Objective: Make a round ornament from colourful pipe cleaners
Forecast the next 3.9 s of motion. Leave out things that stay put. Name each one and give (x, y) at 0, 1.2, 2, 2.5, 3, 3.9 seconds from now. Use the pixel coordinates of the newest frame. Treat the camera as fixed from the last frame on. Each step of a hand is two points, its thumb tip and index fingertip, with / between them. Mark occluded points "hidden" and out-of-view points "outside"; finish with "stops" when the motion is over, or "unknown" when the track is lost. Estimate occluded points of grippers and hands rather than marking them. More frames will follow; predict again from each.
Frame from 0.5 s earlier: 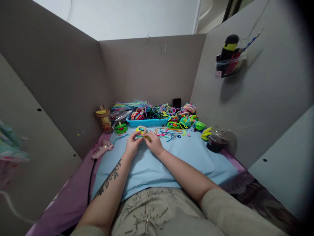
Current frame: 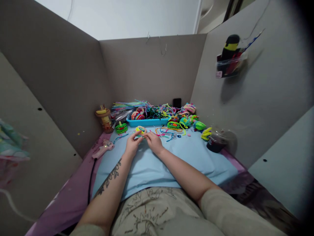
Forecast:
left hand: (144, 138)/(142, 131) (143, 136)/(140, 131) (142, 137)/(136, 134) (140, 137)/(133, 133) (138, 137)/(133, 133) (140, 135)/(142, 131)

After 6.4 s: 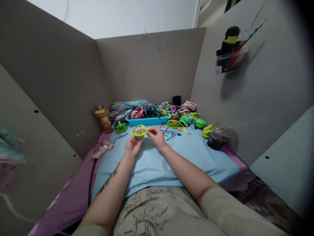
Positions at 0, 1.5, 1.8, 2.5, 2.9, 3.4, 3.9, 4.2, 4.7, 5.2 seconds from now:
left hand: (136, 134)/(135, 128) (137, 135)/(138, 128) (138, 135)/(138, 128) (140, 135)/(138, 127) (139, 135)/(138, 127) (138, 134)/(137, 126) (140, 136)/(138, 127) (141, 136)/(139, 127) (141, 136)/(140, 127) (137, 135)/(136, 128)
right hand: (147, 133)/(148, 132) (147, 133)/(150, 131) (147, 133)/(150, 133) (147, 133)/(150, 134) (147, 134)/(150, 134) (147, 132)/(151, 134) (147, 132)/(151, 134) (147, 132)/(150, 135) (148, 131)/(150, 134) (152, 127)/(149, 132)

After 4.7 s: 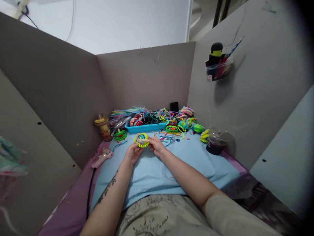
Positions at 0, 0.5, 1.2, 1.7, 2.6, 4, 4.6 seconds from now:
left hand: (141, 143)/(139, 135) (136, 142)/(136, 135) (140, 143)/(138, 134) (140, 143)/(138, 134) (138, 143)/(139, 137) (134, 141)/(133, 135) (134, 143)/(131, 141)
right hand: (147, 138)/(149, 141) (150, 133)/(148, 139) (147, 139)/(150, 142) (146, 139)/(149, 142) (147, 138)/(148, 143) (145, 145)/(144, 145) (145, 145)/(145, 143)

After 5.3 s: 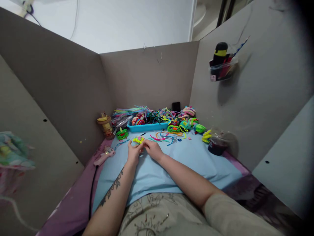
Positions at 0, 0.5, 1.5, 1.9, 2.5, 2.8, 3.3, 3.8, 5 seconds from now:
left hand: (144, 143)/(132, 140) (143, 143)/(134, 140) (136, 143)/(137, 142) (134, 144)/(130, 141) (138, 141)/(137, 138) (139, 142)/(140, 138) (136, 140)/(135, 136) (137, 141)/(134, 138) (135, 140)/(131, 137)
right hand: (145, 146)/(142, 145) (146, 145)/(145, 144) (148, 141)/(150, 142) (146, 146)/(147, 145) (149, 143)/(150, 143) (150, 144)/(151, 142) (151, 140)/(153, 139) (148, 150)/(149, 148) (150, 139)/(152, 138)

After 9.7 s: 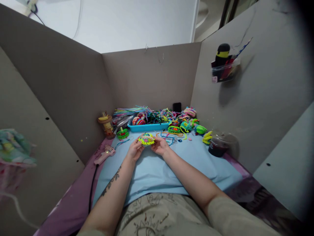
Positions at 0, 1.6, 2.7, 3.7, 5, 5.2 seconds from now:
left hand: (143, 142)/(142, 134) (143, 141)/(141, 133) (144, 140)/(139, 138) (145, 141)/(137, 135) stops

